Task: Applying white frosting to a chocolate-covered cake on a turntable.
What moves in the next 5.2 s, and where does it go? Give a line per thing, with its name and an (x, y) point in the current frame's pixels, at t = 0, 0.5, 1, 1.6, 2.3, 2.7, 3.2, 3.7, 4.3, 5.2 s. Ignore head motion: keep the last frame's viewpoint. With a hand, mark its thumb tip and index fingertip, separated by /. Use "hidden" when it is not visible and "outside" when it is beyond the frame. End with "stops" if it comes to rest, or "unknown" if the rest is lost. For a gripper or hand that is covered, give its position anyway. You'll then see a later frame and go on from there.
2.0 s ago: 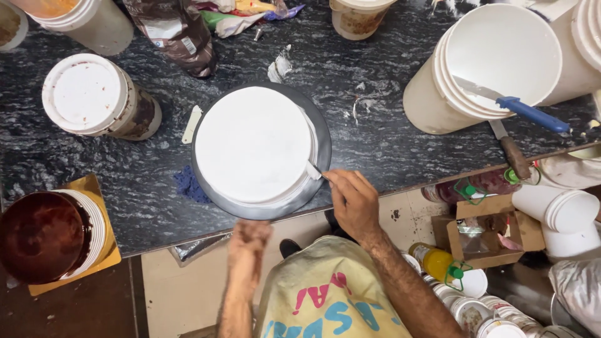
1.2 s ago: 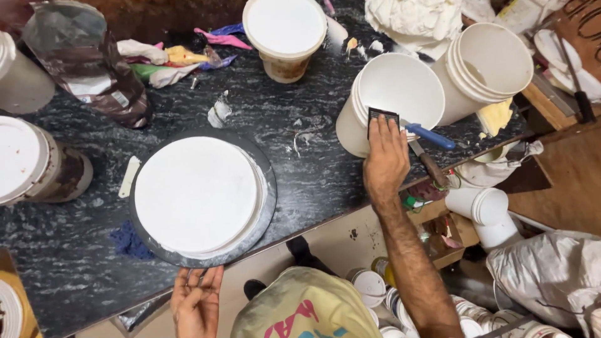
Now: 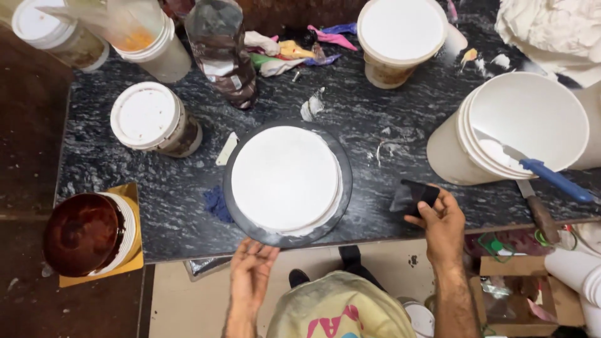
white frosted cake on grey turntable: (285, 180) (287, 181) (304, 182) (297, 182) (286, 180) (282, 180) (278, 176) (273, 175) (273, 173) (277, 171)
black rectangular scraper: (413, 197) (408, 204) (397, 202) stops
cream triangular icing comb: (227, 148) (227, 148) (227, 148) (200, 183) (349, 260) (413, 251) (387, 191) (337, 188) (330, 193) (334, 192)
left hand: (262, 259)/(257, 235) (260, 250)/(255, 239) (207, 196)/(198, 192) (204, 197)/(195, 206) (348, 279)/(337, 280) (281, 261)/(272, 239) (285, 267)/(281, 238) (242, 250)/(232, 224) (269, 271)/(267, 242) (290, 276)/(285, 237)
right hand: (422, 203)/(426, 187) (409, 200)/(419, 183) (356, 228)/(350, 219) (342, 239)/(339, 223) (358, 291)/(354, 284) (402, 248)/(399, 246) (397, 206)/(397, 196) (349, 208)/(352, 195) (340, 216)/(344, 202) (343, 215)/(347, 202)

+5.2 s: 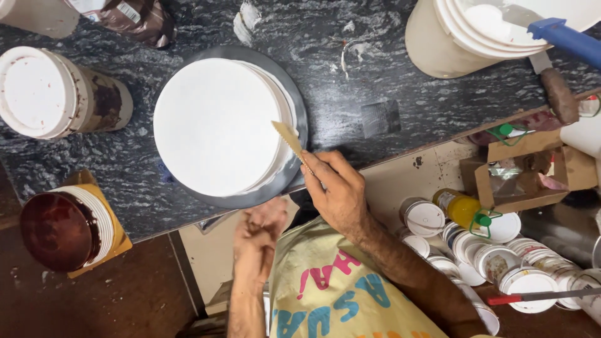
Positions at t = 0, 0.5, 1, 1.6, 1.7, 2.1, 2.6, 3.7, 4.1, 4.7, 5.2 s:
cream triangular icing comb: (288, 139) (287, 139) (285, 143) (289, 141) (288, 140) (285, 143) (281, 148) (529, 48) (304, 120) (290, 141) (293, 138)
left hand: (268, 239)/(256, 197) (260, 236)/(248, 202) (262, 239)/(249, 203) (271, 245)/(264, 204) (266, 243)/(257, 203) (273, 244)/(264, 202) (271, 244)/(263, 204) (232, 223)/(214, 196) (226, 225)/(210, 197) (276, 247)/(272, 205) (278, 245)/(270, 203)
right hand: (304, 167)/(304, 151) (303, 169)/(303, 152) (302, 171)/(301, 155) (305, 170)/(305, 154) (305, 170)/(305, 154) (301, 173)/(301, 155) (300, 177)/(299, 160) (518, 93)/(512, 82) (331, 143)/(332, 131) (307, 168)/(308, 152) (308, 168)/(309, 151)

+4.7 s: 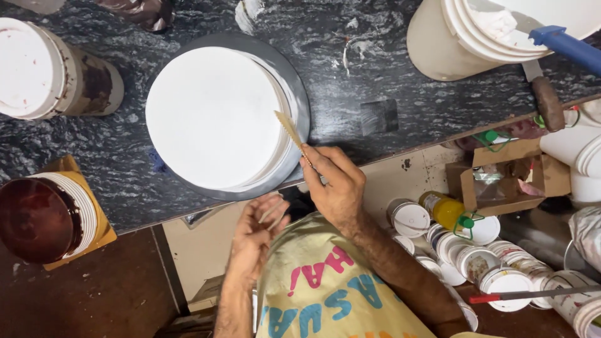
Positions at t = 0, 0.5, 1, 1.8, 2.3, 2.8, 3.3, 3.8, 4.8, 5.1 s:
white frosted cake on grey turntable: (217, 117) (217, 119) (215, 117) (215, 119) (220, 121) (225, 121) (226, 122) (227, 119) (236, 114) (236, 114)
black rectangular scraper: (378, 116) (378, 116) (378, 116) (378, 116) (378, 116) (378, 116) (378, 116) (376, 120) (309, 118) (309, 125)
cream triangular icing comb: (289, 131) (292, 128) (286, 128) (288, 131) (496, 29) (488, 64) (458, 115) (448, 111) stops
left hand: (267, 240)/(264, 198) (269, 238)/(262, 196) (260, 238)/(254, 198) (244, 229)/(227, 196) (234, 218)/(226, 190) (233, 216)/(223, 186) (229, 217)/(220, 190) (232, 218)/(220, 190) (187, 176)/(192, 166) (248, 202)/(250, 199)
right hand: (304, 160)/(306, 143) (305, 159)/(307, 143) (300, 160)/(302, 143) (302, 163)/(304, 146) (490, 81)/(498, 59) (488, 98)/(500, 78) (455, 136)/(456, 134) (369, 128)/(409, 112) (326, 115)/(332, 110) (324, 119)/(330, 115)

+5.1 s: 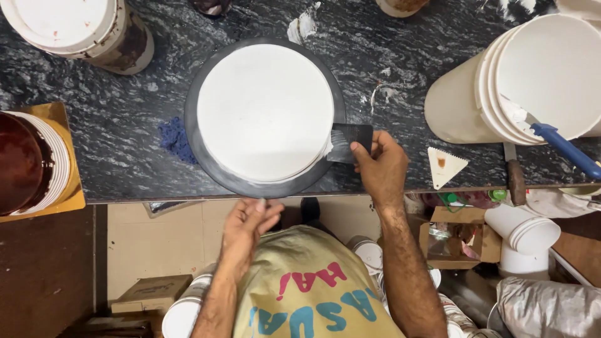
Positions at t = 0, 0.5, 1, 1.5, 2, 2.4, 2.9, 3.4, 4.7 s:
white frosted cake on grey turntable: (266, 115) (264, 112) (263, 114) (262, 114) (253, 120) (256, 121) (257, 122) (255, 123) (281, 98)
black rectangular scraper: (350, 144) (348, 146) (348, 147) (349, 153) (434, 145) (516, 137) (488, 141) (387, 157) (387, 157)
blue-handled palette knife: (542, 130) (542, 130) (542, 130) (542, 130) (542, 130) (542, 130) (542, 130) (542, 130) (539, 148)
left hand: (254, 201)/(254, 198) (238, 215)/(225, 180) (238, 214)/(222, 177) (251, 221)/(240, 188) (240, 212)/(235, 180) (244, 205)/(226, 175) (248, 199)/(221, 166) (247, 198)/(218, 166) (265, 175)/(243, 137)
right hand: (354, 143)/(359, 141) (351, 145)/(357, 145) (351, 147)/(357, 147) (353, 155)/(359, 156) (537, 152)/(558, 124) (507, 158)/(518, 129) (495, 163)/(505, 135) (525, 157)/(548, 147) (514, 207)/(539, 176)

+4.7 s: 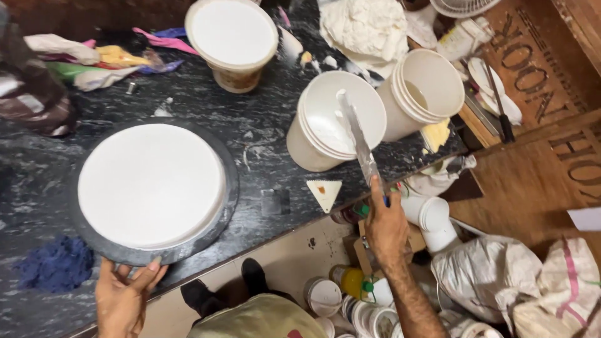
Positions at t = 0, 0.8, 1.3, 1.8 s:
blue-handled palette knife: (365, 158) (380, 152) (429, 212) (386, 138)
right hand: (373, 205)/(374, 177) (393, 171)/(386, 183) (443, 218)/(441, 232) (394, 177)/(395, 152)

